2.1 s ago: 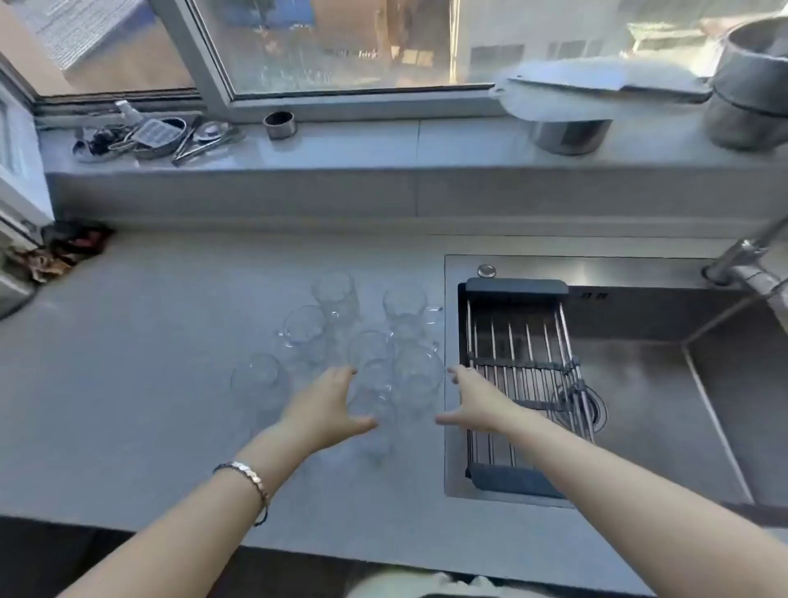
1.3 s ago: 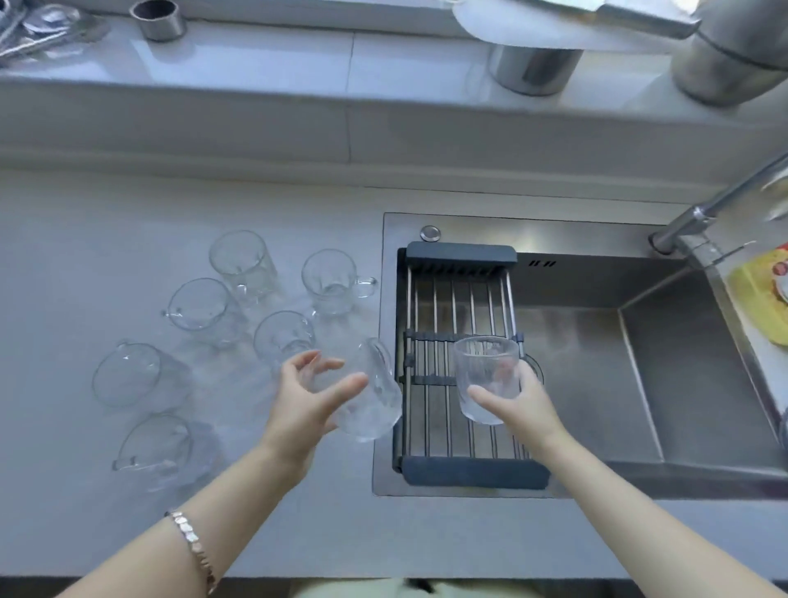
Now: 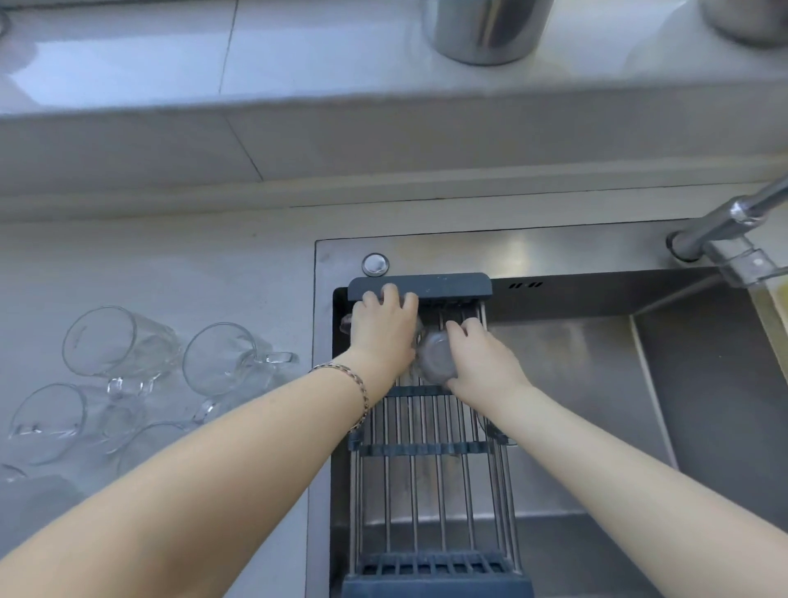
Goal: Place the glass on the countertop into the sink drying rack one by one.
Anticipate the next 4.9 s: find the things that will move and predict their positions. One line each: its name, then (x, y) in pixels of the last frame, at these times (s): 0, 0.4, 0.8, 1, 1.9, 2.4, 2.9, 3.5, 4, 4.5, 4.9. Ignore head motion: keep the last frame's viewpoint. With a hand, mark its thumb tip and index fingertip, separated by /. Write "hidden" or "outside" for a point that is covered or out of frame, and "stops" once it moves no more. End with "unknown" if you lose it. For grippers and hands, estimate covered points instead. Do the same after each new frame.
clear glass mug: (438, 355) (434, 359) (456, 328) (447, 322) (446, 329) stops
clear glass mug: (160, 453) (160, 453) (160, 453) (160, 453) (179, 453) (229, 475) (291, 481) (230, 471) (391, 481) (441, 416) (439, 405)
clear glass mug: (229, 361) (229, 361) (229, 361) (229, 361) (232, 362) (360, 555) (397, 570) (378, 405) stops
left hand: (404, 341)/(400, 291) (400, 346)/(398, 288) (362, 356)/(382, 287) (365, 353)/(371, 289) (210, 480)/(171, 406) (257, 508)/(220, 422) (315, 517)/(279, 424) (256, 508)/(220, 420) (376, 459)/(370, 442) (328, 476)/(330, 458) (264, 487)/(272, 473)
right hand: (449, 373)/(446, 321) (431, 382)/(440, 330) (433, 328)/(478, 310) (426, 329)/(475, 299) (253, 393)/(270, 378) (401, 554)/(407, 520) outside/(408, 503) (363, 430)/(384, 377) (374, 556)/(405, 461) (444, 434)/(432, 368) (435, 436)/(442, 367)

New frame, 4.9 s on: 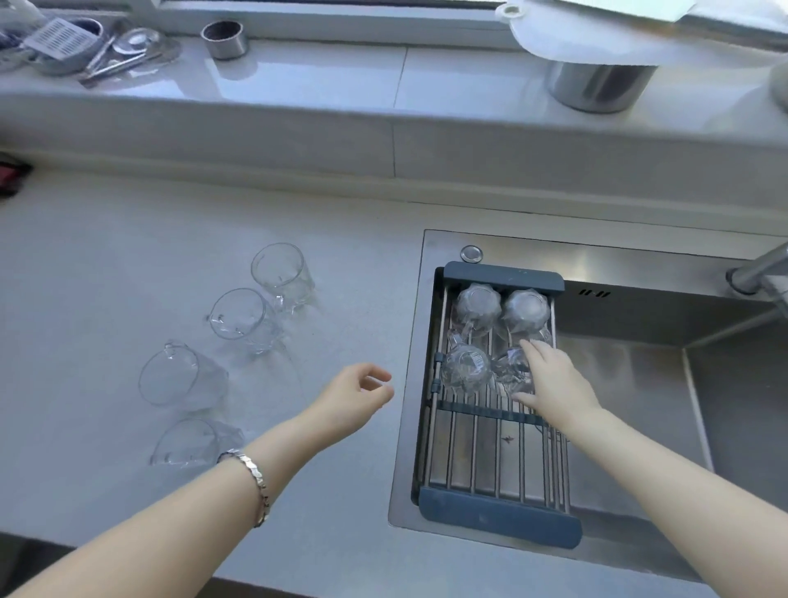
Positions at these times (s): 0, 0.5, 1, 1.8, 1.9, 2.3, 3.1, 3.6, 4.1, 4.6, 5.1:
clear glass mug: (283, 274) (283, 274) (291, 273) (519, 457) (497, 447) (482, 413) (482, 414) (470, 409) stops
clear glass mug: (245, 321) (245, 317) (256, 318) (391, 408) (392, 415) (391, 427) (562, 437) (525, 415) (526, 415) stops
left hand: (390, 384)/(393, 379) (247, 343)/(226, 286) (257, 336)/(238, 287) (409, 437)/(381, 359) (410, 444)/(382, 363) (415, 457)/(377, 380) (484, 434)/(500, 387) (480, 428)/(476, 376) (486, 432)/(478, 377) (232, 394)/(216, 354) (207, 397)/(179, 340)
right hand: (512, 390)/(523, 338) (308, 345)/(317, 297) (280, 307)/(297, 255) (507, 454)/(523, 430) (485, 436)/(505, 424) (484, 421)/(507, 390) (547, 461)/(563, 405) (529, 432)/(518, 381) (522, 442)/(541, 384) (343, 454)/(340, 410) (198, 492)/(222, 415)

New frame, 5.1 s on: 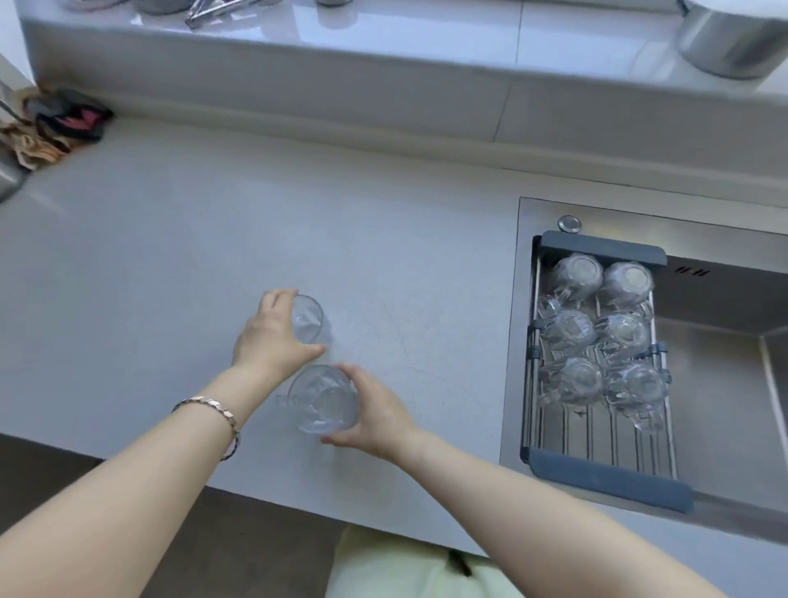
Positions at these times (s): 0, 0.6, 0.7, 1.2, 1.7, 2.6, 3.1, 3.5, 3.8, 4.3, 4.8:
clear glass mug: (302, 322) (503, 398) (519, 410) (523, 424) (529, 424) (536, 424) (657, 439) (658, 437) (636, 434) (620, 436) (623, 437)
clear glass mug: (324, 399) (672, 443) (652, 446) (593, 434) (579, 431) (572, 425) (572, 422) (572, 419) (564, 423) stops
left hand: (324, 346)/(293, 289) (525, 424)/(510, 341) (544, 436)/(527, 351) (552, 453)/(532, 367) (557, 452)/(535, 365) (567, 451)/(544, 364) (680, 402)/(619, 388) (583, 445)/(590, 404) (567, 440)/(577, 401) (572, 443)/(573, 404) (582, 323)/(577, 309)
right hand: (322, 436)/(335, 366) (658, 472)/(667, 411) (650, 473)/(636, 413) (618, 477)/(578, 435) (605, 488)/(559, 449) (559, 450)/(547, 396) (650, 491)/(693, 409) (664, 473)/(668, 409) (652, 466)/(653, 410) (619, 458)/(624, 404) (657, 336)/(648, 320)

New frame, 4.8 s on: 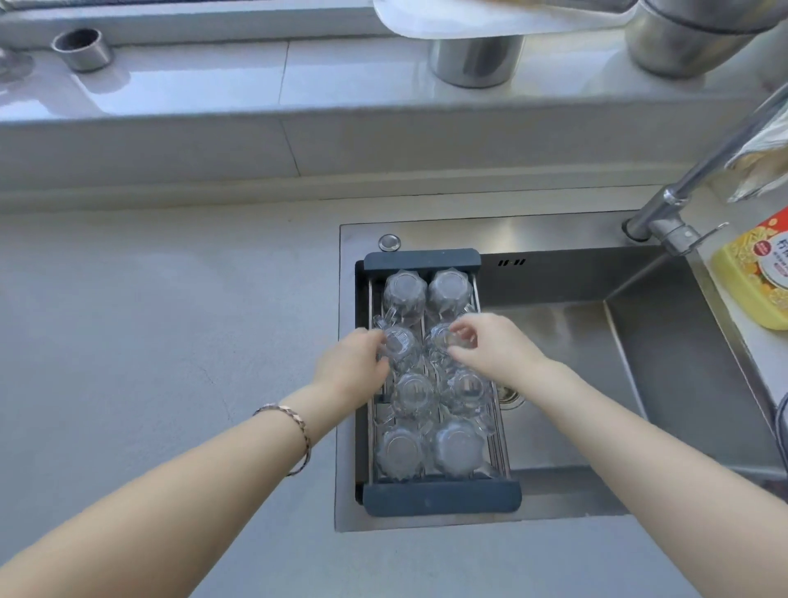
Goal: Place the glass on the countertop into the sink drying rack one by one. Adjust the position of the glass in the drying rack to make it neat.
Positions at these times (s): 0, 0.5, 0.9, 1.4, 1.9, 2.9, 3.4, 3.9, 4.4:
left hand: (384, 348)/(386, 333) (395, 305)/(430, 288) (372, 302)/(400, 291) (398, 293)/(418, 261) (411, 305)/(390, 277) (420, 283)/(380, 280) (411, 308)/(402, 277) (402, 304)/(386, 268) (401, 306)/(386, 271)
right hand: (450, 346)/(450, 329) (429, 298)/(460, 272) (459, 311)/(449, 271) (455, 313)/(435, 279) (459, 305)/(425, 285) (457, 306)/(424, 292) (431, 310)/(457, 274) (422, 300)/(453, 276) (429, 316)/(446, 279)

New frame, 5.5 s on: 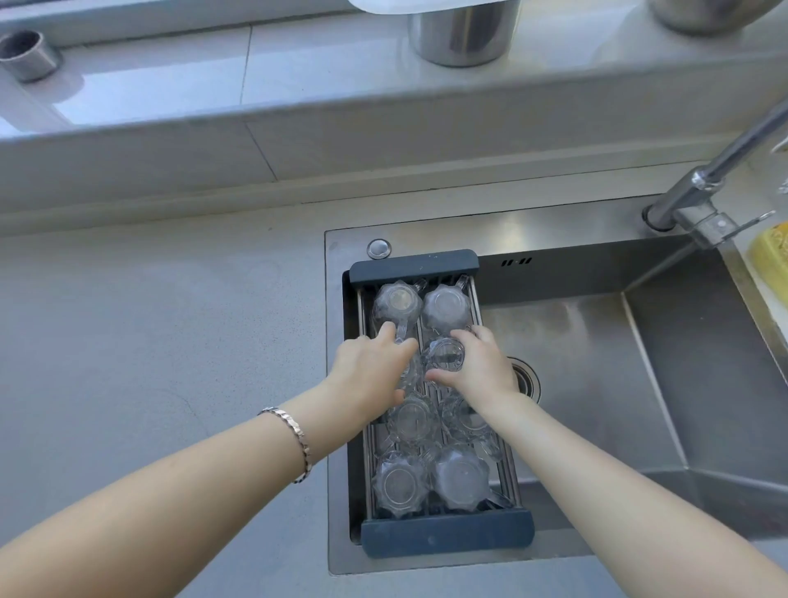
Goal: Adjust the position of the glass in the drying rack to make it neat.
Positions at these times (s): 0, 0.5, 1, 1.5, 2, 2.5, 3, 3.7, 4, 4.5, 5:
clear glass mug: (411, 419) (411, 419) (411, 419) (411, 419) (411, 419) (411, 419) (414, 419) (387, 410) (394, 421) (394, 418) (398, 416)
left hand: (400, 384)/(402, 338) (391, 358)/(422, 334) (391, 315)/(400, 288) (392, 317)/(393, 278) (393, 372)/(396, 327) (392, 372)/(396, 320) (424, 442)/(420, 384) (401, 395)/(360, 390) (395, 394)/(366, 400) (414, 410)/(395, 385) (411, 429)/(399, 393)
right hand: (424, 370)/(451, 327) (426, 372)/(452, 330) (426, 315)/(445, 274) (416, 309)/(443, 274) (431, 371)/(453, 323) (433, 369)/(442, 316) (452, 436)/(464, 377) (446, 431)/(461, 372) (446, 432)/(461, 373) (456, 432)/(464, 376) (458, 435)/(462, 379)

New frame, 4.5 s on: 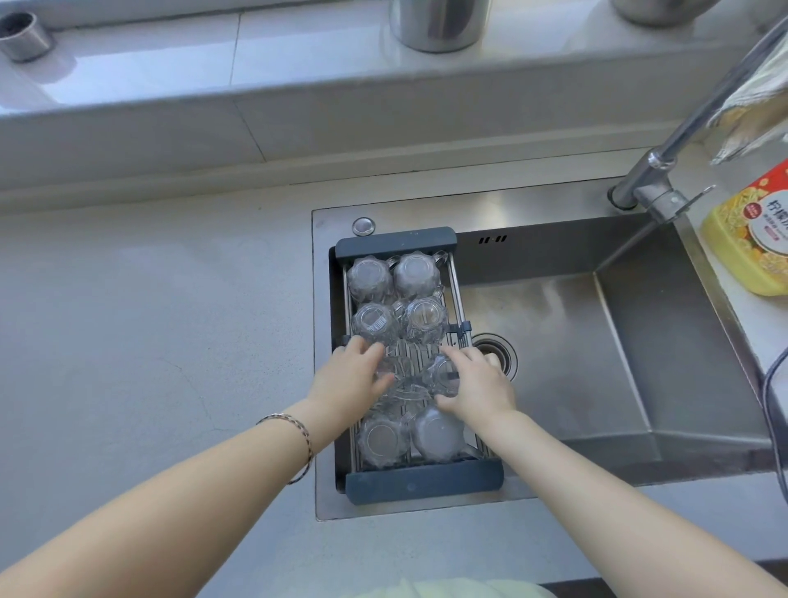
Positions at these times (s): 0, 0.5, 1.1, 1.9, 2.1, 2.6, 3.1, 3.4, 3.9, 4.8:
clear glass mug: (445, 376) (444, 375) (423, 375) (430, 368) stops
clear glass mug: (438, 434) (438, 434) (438, 434) (438, 434) (438, 434) (436, 430) (433, 432) (445, 417) (436, 433) (436, 423)
left hand: (395, 370)/(378, 350) (392, 387)/(381, 357) (396, 368)/(361, 355) (389, 387)/(376, 341) (388, 389)/(375, 336) (396, 456)/(396, 404) (390, 445)/(382, 398) (393, 444)/(381, 399) (392, 448)/(378, 405) (388, 489)/(374, 435)
right hand: (434, 391)/(441, 341) (436, 393)/(440, 344) (441, 379)/(410, 375) (420, 397)/(442, 341) (425, 388)/(445, 346) (421, 445)/(444, 397) (420, 454)/(439, 398) (422, 428)/(450, 390) (447, 463)/(418, 403) (434, 433)/(453, 399)

